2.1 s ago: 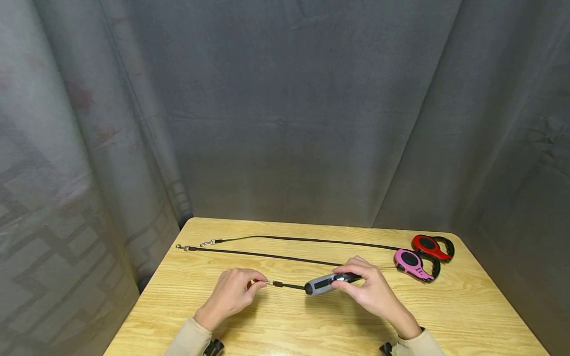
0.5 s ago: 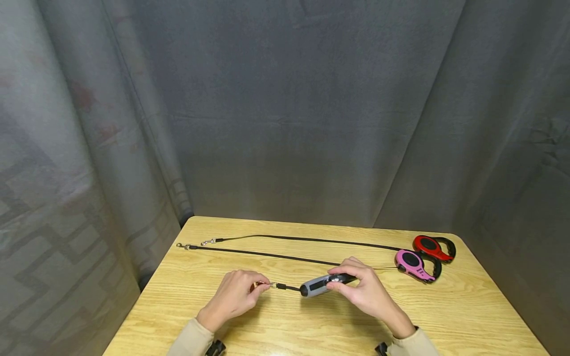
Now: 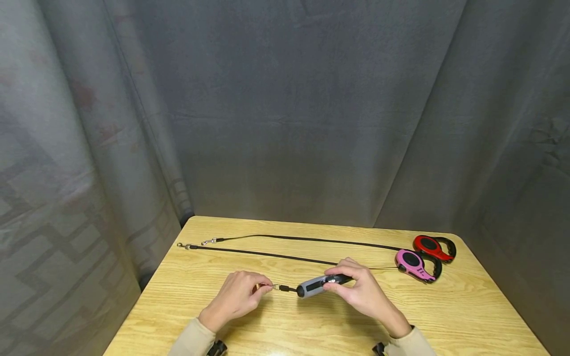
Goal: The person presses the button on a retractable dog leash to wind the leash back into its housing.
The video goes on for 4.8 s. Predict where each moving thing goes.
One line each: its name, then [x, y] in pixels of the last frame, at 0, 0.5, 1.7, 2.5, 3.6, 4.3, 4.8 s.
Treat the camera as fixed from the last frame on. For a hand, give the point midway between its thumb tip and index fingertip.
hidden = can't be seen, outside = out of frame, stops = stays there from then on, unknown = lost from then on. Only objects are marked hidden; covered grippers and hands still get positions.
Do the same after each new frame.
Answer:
gray retractable dog leash: [319, 286] [317, 286] [313, 288] [311, 287] [303, 290] [298, 282] [291, 285]
left hand: [275, 291] [276, 293] [278, 296] [279, 293] [293, 289] [289, 285] [286, 292]
right hand: [327, 285] [325, 286] [321, 287] [322, 288] [313, 296] [317, 279] [317, 284]

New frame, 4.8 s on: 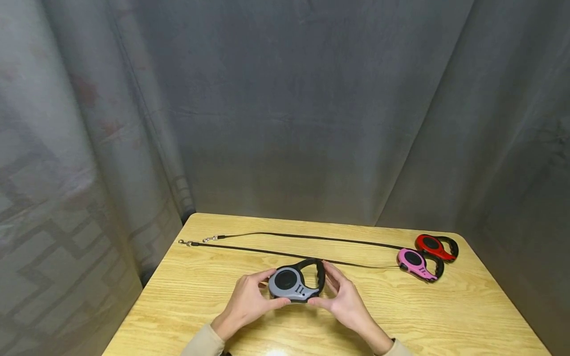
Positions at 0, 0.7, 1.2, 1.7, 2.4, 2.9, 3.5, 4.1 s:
gray retractable dog leash: [292, 283] [279, 291] stops
left hand: [287, 290] [273, 298] [269, 301] [269, 299] [266, 287] [256, 285] [250, 284] [240, 277]
right hand: [319, 283] [304, 292] [300, 295] [302, 294] [315, 290] [328, 287] [344, 284] [361, 281]

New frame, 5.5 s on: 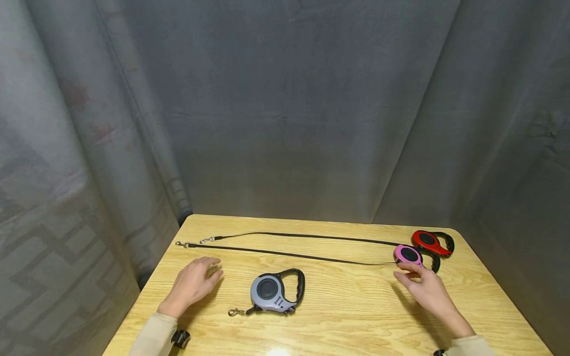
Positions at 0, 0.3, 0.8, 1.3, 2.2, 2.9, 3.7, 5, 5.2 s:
pink retractable dog leash: [413, 259] [413, 259] [413, 259] [413, 259] [414, 259] [415, 262] [413, 261] [422, 266] [423, 266]
left hand: [221, 269] [218, 268] [209, 266] [201, 255] [193, 255] [189, 261] stops
right hand: [402, 272] [413, 271] [425, 271] [430, 270] [433, 274] [428, 282] [422, 274] [435, 273] [438, 272]

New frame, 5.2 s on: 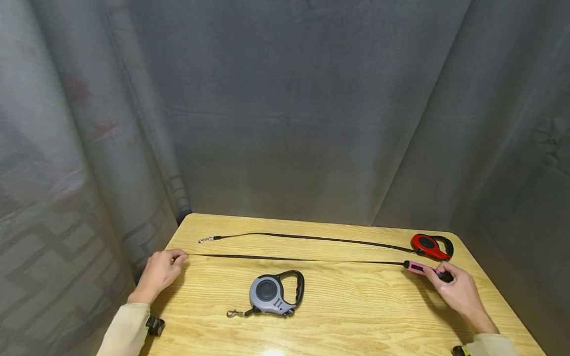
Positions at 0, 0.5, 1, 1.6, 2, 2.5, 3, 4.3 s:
pink retractable dog leash: [424, 270] [430, 267] [434, 264] [429, 267] [431, 273] [437, 272] stops
right hand: [437, 276] [444, 274] [451, 274] [446, 273] [448, 273] [456, 274] stops

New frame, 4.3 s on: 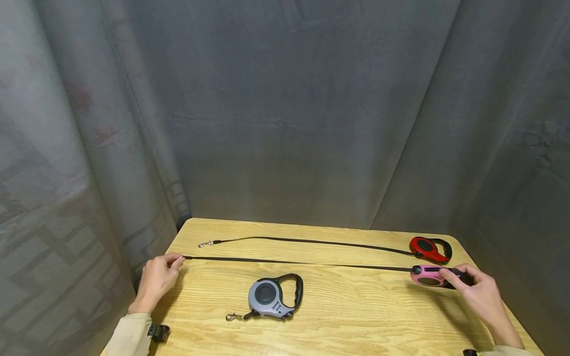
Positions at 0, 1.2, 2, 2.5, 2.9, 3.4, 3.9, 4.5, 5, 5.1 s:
pink retractable dog leash: [435, 276] [430, 276] [424, 274] [421, 273] [419, 273] [416, 274] [413, 275] [410, 274] stops
left hand: [181, 261] [184, 261] [187, 261] [188, 260] [190, 260] stops
right hand: [453, 278] [448, 277] [442, 275] [439, 275] [436, 273] [434, 274] [430, 275] [428, 274] stops

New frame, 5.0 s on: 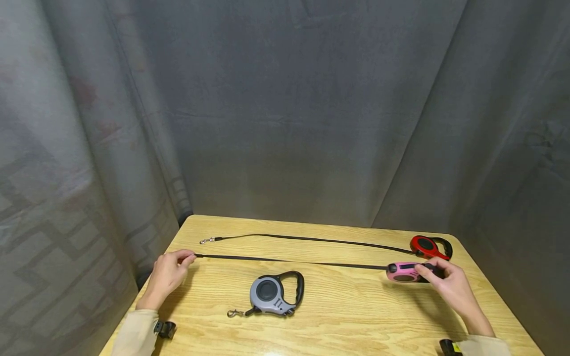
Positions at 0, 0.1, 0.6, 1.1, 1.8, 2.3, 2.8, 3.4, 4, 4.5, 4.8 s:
pink retractable dog leash: [410, 272] [410, 271] [408, 270] [405, 270] [404, 270] [402, 269] stops
right hand: [427, 271] [426, 272] [423, 271] [421, 269] [420, 271] [418, 270] stops

